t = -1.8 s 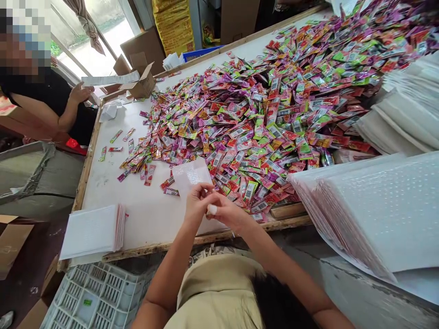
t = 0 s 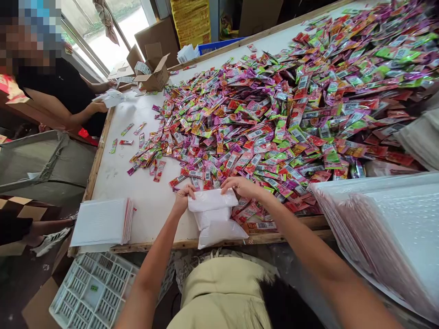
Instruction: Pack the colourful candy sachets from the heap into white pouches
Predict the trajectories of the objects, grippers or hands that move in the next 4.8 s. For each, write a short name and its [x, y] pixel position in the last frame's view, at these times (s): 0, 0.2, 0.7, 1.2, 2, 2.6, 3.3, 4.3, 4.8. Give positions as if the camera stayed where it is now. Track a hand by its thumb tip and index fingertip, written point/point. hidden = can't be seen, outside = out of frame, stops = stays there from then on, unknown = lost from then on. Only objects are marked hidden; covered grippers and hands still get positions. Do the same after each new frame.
white bubble pouch: [215, 217] [216, 214] [211, 213] [217, 199] [121, 93] stops
left hand: [199, 195]/[194, 198] [199, 195]/[194, 200] [199, 200]/[192, 198] [194, 201]/[193, 201] [193, 200]/[174, 185] [145, 154]/[132, 154] [230, 118]/[222, 108] [147, 132]/[137, 131] [192, 96]/[198, 98]
right hand: [232, 189]/[226, 193] [219, 197]/[203, 191] [209, 213]/[205, 192] [241, 199]/[236, 189] [232, 204]/[232, 187] [250, 191]/[261, 176] [241, 186]/[253, 173] unknown

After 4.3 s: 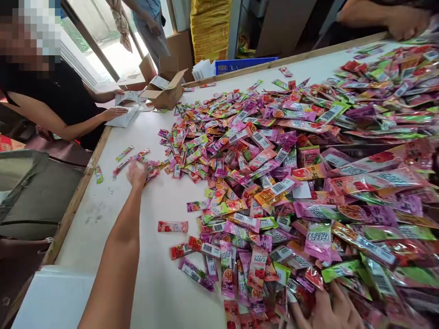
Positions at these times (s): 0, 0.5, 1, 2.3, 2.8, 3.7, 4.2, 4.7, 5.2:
left hand: [149, 163]/[137, 159] [217, 131]/[222, 131] unknown

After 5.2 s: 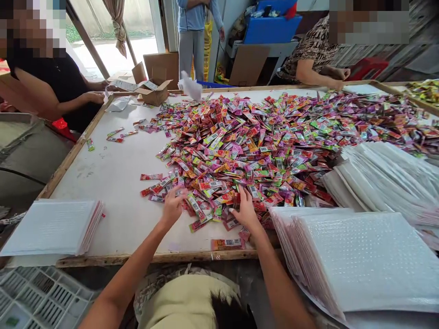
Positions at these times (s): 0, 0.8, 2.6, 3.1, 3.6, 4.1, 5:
left hand: [177, 201]/[187, 196] [178, 200]/[176, 190] [172, 201]/[171, 194] [188, 207]/[190, 198] [194, 207]/[194, 198] [198, 209]/[197, 202] [200, 210]/[199, 205]
right hand: [232, 208]/[238, 186] [221, 210]/[226, 196] unknown

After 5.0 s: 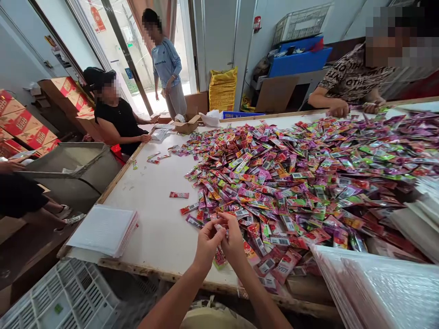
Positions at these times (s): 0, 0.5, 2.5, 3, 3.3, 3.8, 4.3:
bunch of colourful candy sachets: hidden hidden hidden hidden hidden [210, 236] [208, 220]
bunch of colourful candy sachets: hidden hidden hidden hidden hidden [240, 241] [260, 234]
left hand: [226, 228]/[225, 225] [227, 228]/[226, 225] [219, 242]/[219, 243] [220, 242]/[219, 244] [211, 235]/[210, 236] [215, 244]/[209, 246] [216, 222]/[208, 221]

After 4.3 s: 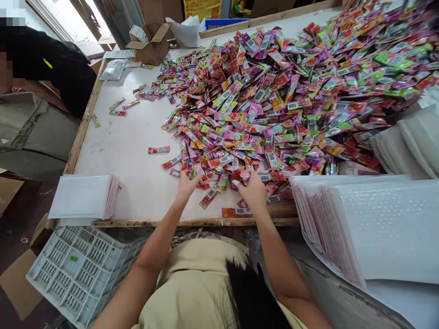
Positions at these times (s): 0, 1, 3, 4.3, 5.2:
bunch of colourful candy sachets: [191, 173] [193, 187] hidden [200, 184] [171, 190]
bunch of colourful candy sachets: [242, 176] [245, 186] hidden [242, 168] [263, 188]
left hand: [199, 174]/[191, 174] [202, 182]/[197, 189] unknown

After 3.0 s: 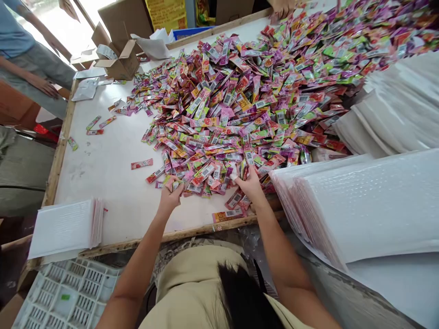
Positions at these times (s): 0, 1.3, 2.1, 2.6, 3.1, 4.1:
bunch of colourful candy sachets: hidden [187, 193] [158, 205] [169, 198] [145, 169] [153, 160]
bunch of colourful candy sachets: hidden [224, 171] [247, 187] [212, 203] [173, 176] [212, 150]

